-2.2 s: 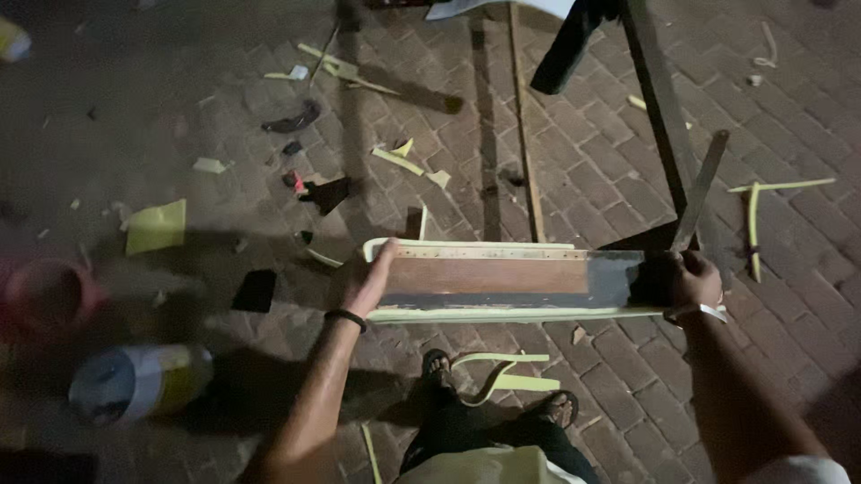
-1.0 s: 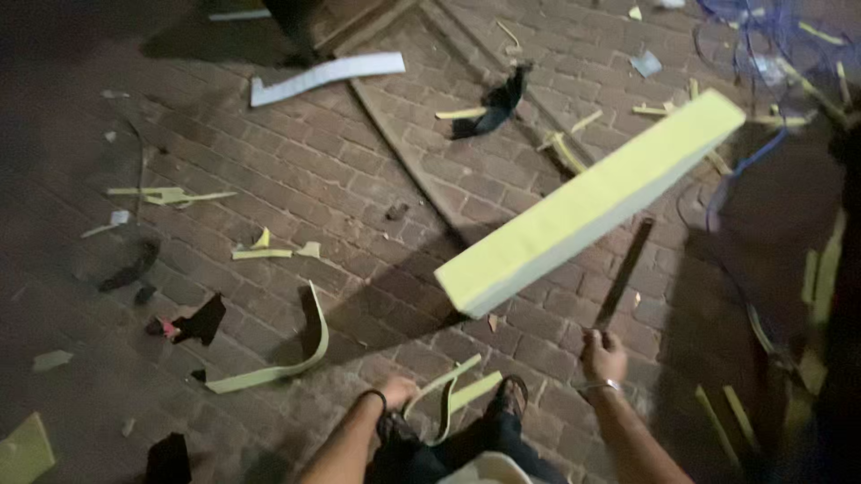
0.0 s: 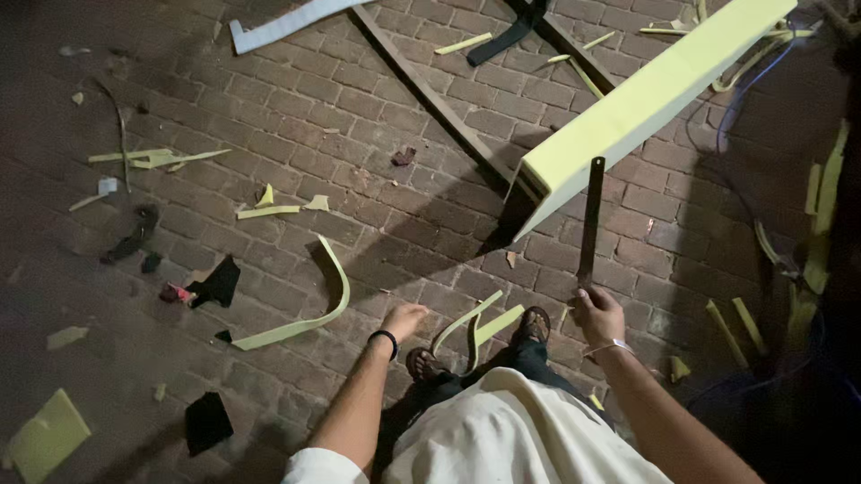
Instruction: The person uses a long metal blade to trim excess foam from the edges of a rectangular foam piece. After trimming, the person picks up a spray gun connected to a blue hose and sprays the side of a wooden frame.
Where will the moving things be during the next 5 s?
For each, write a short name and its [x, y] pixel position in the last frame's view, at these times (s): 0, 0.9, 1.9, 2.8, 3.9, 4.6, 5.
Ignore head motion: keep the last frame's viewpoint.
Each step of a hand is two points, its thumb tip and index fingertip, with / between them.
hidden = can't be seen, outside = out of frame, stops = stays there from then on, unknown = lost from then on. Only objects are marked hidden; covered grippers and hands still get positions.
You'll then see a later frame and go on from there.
long metal blade: [591, 225] [597, 217] [602, 151] [685, 222] outside outside outside
left hand: [424, 310]/[426, 310] [459, 262]/[461, 265] [466, 155]/[464, 164] [538, 170]/[533, 174] [746, 171]/[751, 181] outside outside
right hand: [581, 291]/[575, 293] [583, 277]/[578, 281] [567, 201]/[564, 204] [625, 252]/[623, 252] outside outside outside

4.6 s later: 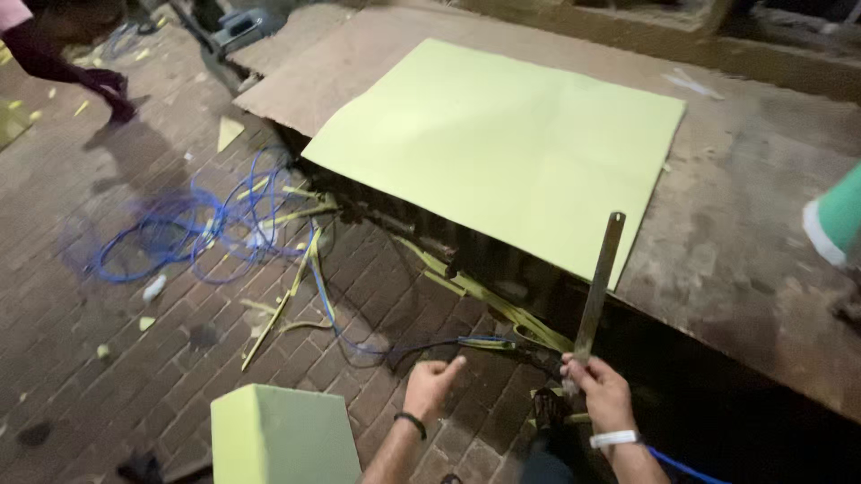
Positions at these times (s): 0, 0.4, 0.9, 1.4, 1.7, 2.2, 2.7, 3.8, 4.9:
long metal blade: [599, 289] [587, 218] [573, 219] [499, 309] [402, 300] [395, 300] [345, 333] outside outside
left hand: [459, 361]/[439, 387] [469, 300]/[473, 319] [488, 313]/[488, 320] [487, 301]/[472, 292] [451, 321]/[456, 328] [428, 340]/[426, 338] [376, 363]/[385, 351] outside/[311, 481] outside
right hand: [574, 363]/[566, 360] [595, 273]/[597, 277] [595, 258]/[604, 249] [503, 294]/[500, 300] [461, 330]/[465, 339] [449, 360]/[443, 361] [412, 393]/[403, 394] outside outside

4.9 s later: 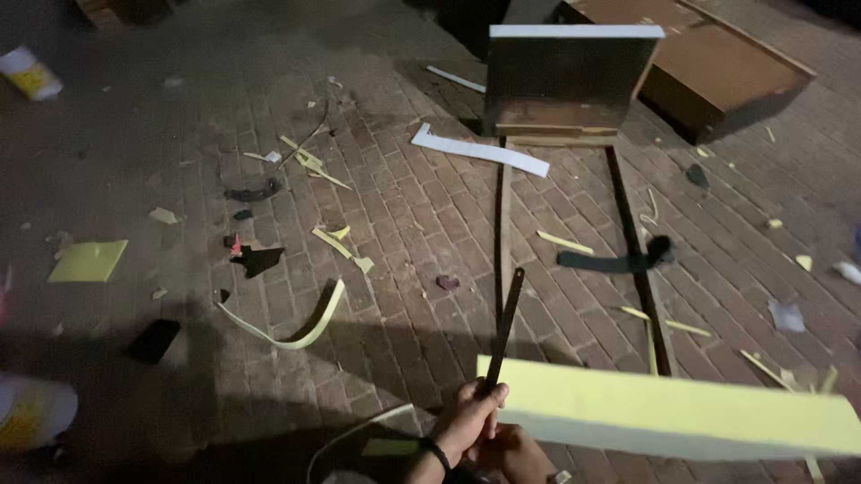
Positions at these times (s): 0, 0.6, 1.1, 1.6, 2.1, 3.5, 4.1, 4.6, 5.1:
long metal blade: [504, 336] [397, 198] [433, 172] [476, 257] [541, 418] outside outside outside outside
left hand: [500, 386]/[496, 405] [394, 226]/[404, 227] [406, 184]/[406, 186] [423, 258]/[424, 260] [475, 411]/[483, 408] outside outside unknown
right hand: [481, 454]/[480, 448] [406, 271]/[395, 267] [408, 238]/[408, 238] [401, 293]/[406, 292] [440, 419]/[448, 415] outside unknown

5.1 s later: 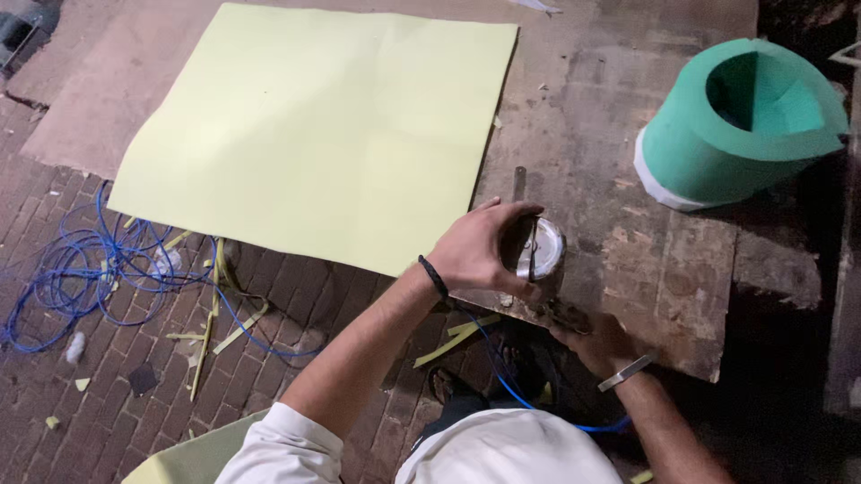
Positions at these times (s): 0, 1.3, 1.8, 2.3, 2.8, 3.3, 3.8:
metal spray gun: [538, 262] [453, 308] [649, 244] outside outside outside outside
left hand: [530, 294]/[538, 203] [452, 321]/[440, 218] [460, 285]/[461, 261] [728, 189]/[740, 153] [719, 162]/[733, 153] [709, 161]/[724, 157] [716, 166]/[730, 156]
right hand: [552, 329]/[554, 312] [495, 338]/[488, 309] [609, 294]/[605, 279] [819, 219]/[801, 219] [773, 188]/[782, 180] [757, 191]/[757, 201] [771, 190]/[768, 191]

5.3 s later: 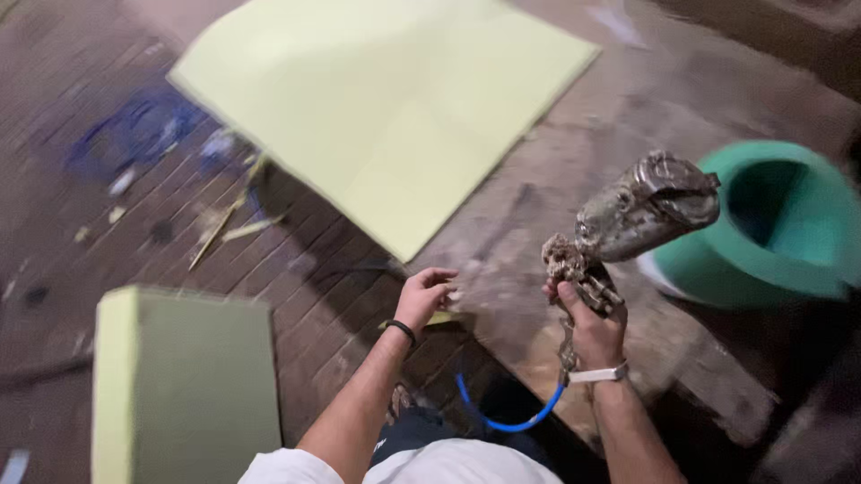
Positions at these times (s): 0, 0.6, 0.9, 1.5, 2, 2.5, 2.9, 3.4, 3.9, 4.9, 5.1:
metal spray gun: [622, 231] [248, 279] [171, 285] [176, 159] [107, 94] outside outside outside outside outside outside
blue hose: [498, 426] [498, 426] [416, 392] [276, 286] [192, 285] [69, 271] [7, 288] outside outside outside outside
left hand: [448, 288]/[455, 276] [356, 418]/[377, 430] [357, 414]/[364, 433] [206, 294]/[194, 280] [66, 253]/[76, 249] outside outside outside outside outside outside
right hand: [564, 282]/[563, 270] [242, 350]/[244, 331] [173, 351]/[173, 333] [179, 220]/[184, 199] [127, 148]/[129, 138] outside outside outside outside outside outside

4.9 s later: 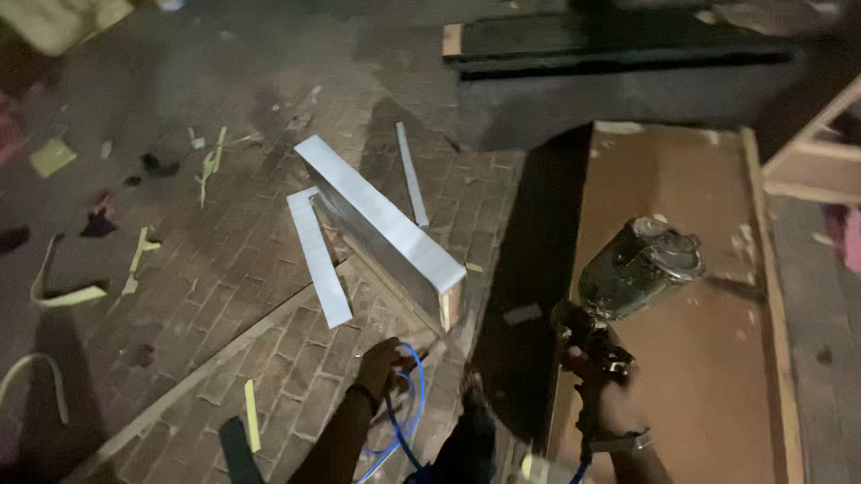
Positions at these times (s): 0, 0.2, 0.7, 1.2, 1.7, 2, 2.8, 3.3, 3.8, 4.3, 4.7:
metal spray gun: [622, 285] [594, 205] [491, 97] [409, 66] [353, 102] [320, 153] [223, 272] [166, 339] [137, 413] [180, 381] [297, 319]
blue hose: [410, 356] [406, 310] [401, 299] [427, 288] [433, 314] [425, 353] [422, 415] outside outside outside outside
left hand: [396, 348]/[399, 339] [394, 303]/[400, 298] [394, 278]/[400, 284] [437, 279]/[432, 283] [443, 308]/[436, 312] [441, 345]/[434, 347] [437, 406]/[430, 413] outside outside outside [513, 448]/[504, 468]
right hand: [579, 350]/[574, 340] [574, 266]/[564, 261] [494, 134]/[487, 133] [434, 93]/[430, 98] [394, 131]/[384, 133] [369, 179]/[358, 181] [283, 282]/[274, 289] [246, 347]/[240, 354] [225, 411]/[214, 419] [257, 380]/[246, 387] [356, 317]/[351, 321]

